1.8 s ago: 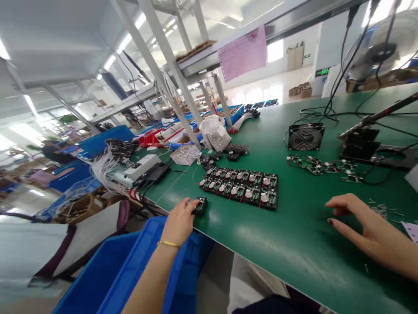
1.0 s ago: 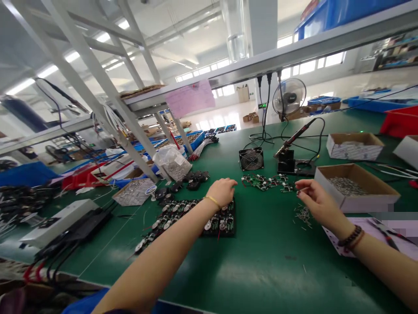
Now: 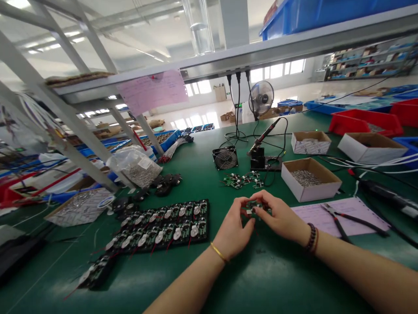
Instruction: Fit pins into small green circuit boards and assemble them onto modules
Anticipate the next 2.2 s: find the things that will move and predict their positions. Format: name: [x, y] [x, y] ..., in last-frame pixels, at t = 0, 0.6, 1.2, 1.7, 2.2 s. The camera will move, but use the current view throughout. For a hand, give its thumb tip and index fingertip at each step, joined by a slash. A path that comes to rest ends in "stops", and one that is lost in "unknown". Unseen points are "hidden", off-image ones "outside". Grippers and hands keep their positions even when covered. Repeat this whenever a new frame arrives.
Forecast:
small green circuit board with red wire: [250, 209] [254, 218] [245, 203] [246, 206] [250, 208]
left hand: [252, 221]/[253, 203] [246, 223]/[254, 209] [244, 201]/[240, 200] [246, 207]/[242, 196] [247, 212]/[248, 198]
right hand: [255, 209]/[250, 203] [256, 214]/[253, 211] [267, 218]/[265, 212] [264, 212]/[265, 215] [256, 202]/[256, 206]

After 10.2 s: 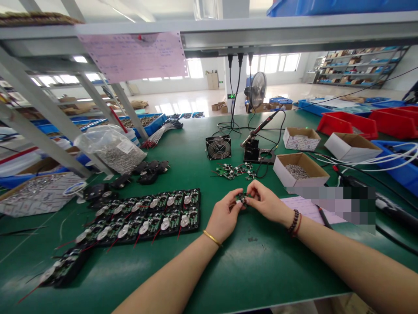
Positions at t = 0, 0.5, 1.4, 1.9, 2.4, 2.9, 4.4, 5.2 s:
small green circuit board with red wire: [242, 199] [239, 195] [239, 196] [239, 197] [240, 197] [240, 197] [234, 192] [242, 198]
left hand: [242, 204]/[244, 191] [238, 198]/[237, 186] [237, 200]/[239, 187] [237, 200]/[238, 187] [239, 201]/[240, 188] [240, 202]/[241, 188] [232, 195]/[232, 183] [239, 203]/[242, 189]
right hand: [245, 200]/[247, 197] [266, 195]/[265, 196] [257, 204]/[257, 206] [254, 205]/[254, 206] [249, 202]/[250, 201] [246, 201]/[247, 201] [252, 213]/[252, 216] [243, 200]/[250, 197]

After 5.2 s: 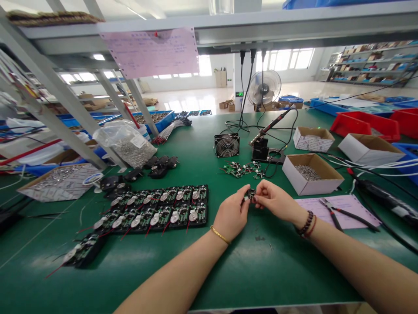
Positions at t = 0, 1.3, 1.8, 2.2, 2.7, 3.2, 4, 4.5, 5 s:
small green circuit board with red wire: [250, 196] [253, 198] [251, 217] [239, 258] [238, 262] [240, 262] [106, 249] stops
black module housing with silver disc: hidden hidden [231, 247] [235, 267] [239, 269] [237, 268] [105, 253] stops
right hand: [251, 198]/[258, 196] [257, 198]/[254, 194] [255, 216]/[253, 213] [248, 252]/[245, 250] [244, 255]/[242, 255] [247, 251]/[244, 234] [250, 223]/[247, 209] [274, 174]/[273, 176] [269, 179]/[267, 178]

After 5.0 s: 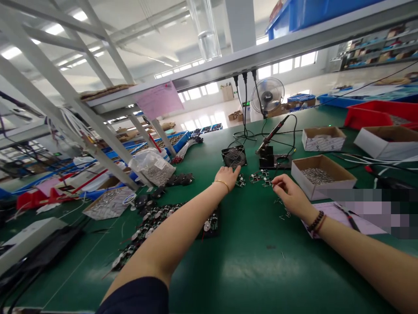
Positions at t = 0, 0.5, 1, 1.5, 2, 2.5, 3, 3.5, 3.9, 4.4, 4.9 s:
small green circuit board with red wire: [240, 181] [250, 187] [257, 206] [256, 204] [252, 202] [257, 205] [256, 205] [255, 204] [258, 205] [260, 206] [254, 203]
left hand: [233, 180]/[238, 167] [244, 185]/[249, 180] [261, 214]/[258, 196] [259, 208]/[255, 198] [252, 205]/[252, 196] [258, 210]/[258, 197] [255, 209]/[256, 196] [255, 209]/[256, 196] [256, 212]/[258, 197] [257, 211]/[259, 197] [254, 208]/[255, 194]
right hand: [274, 186]/[273, 185] [268, 191]/[265, 187] [262, 206]/[260, 202] [271, 211]/[267, 204] [282, 213]/[282, 215] [265, 203]/[267, 202] [277, 214]/[276, 208] [280, 213]/[279, 213] [261, 206]/[268, 202] [263, 204]/[268, 200] [291, 215]/[291, 213]

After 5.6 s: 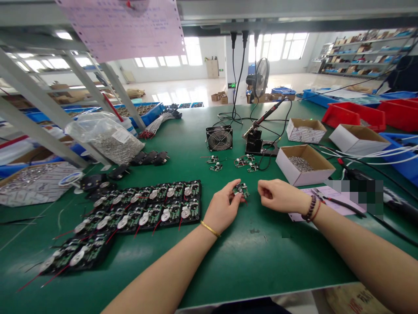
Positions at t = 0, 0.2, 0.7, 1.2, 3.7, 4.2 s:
left hand: [241, 195]/[242, 181] [243, 197]/[245, 183] [244, 198]/[246, 184] [243, 196]/[245, 182] [78, 214]/[105, 191] [82, 206]/[113, 188]
right hand: [265, 199]/[265, 198] [257, 196]/[257, 196] [251, 196]/[252, 196] [254, 188]/[254, 180] unknown

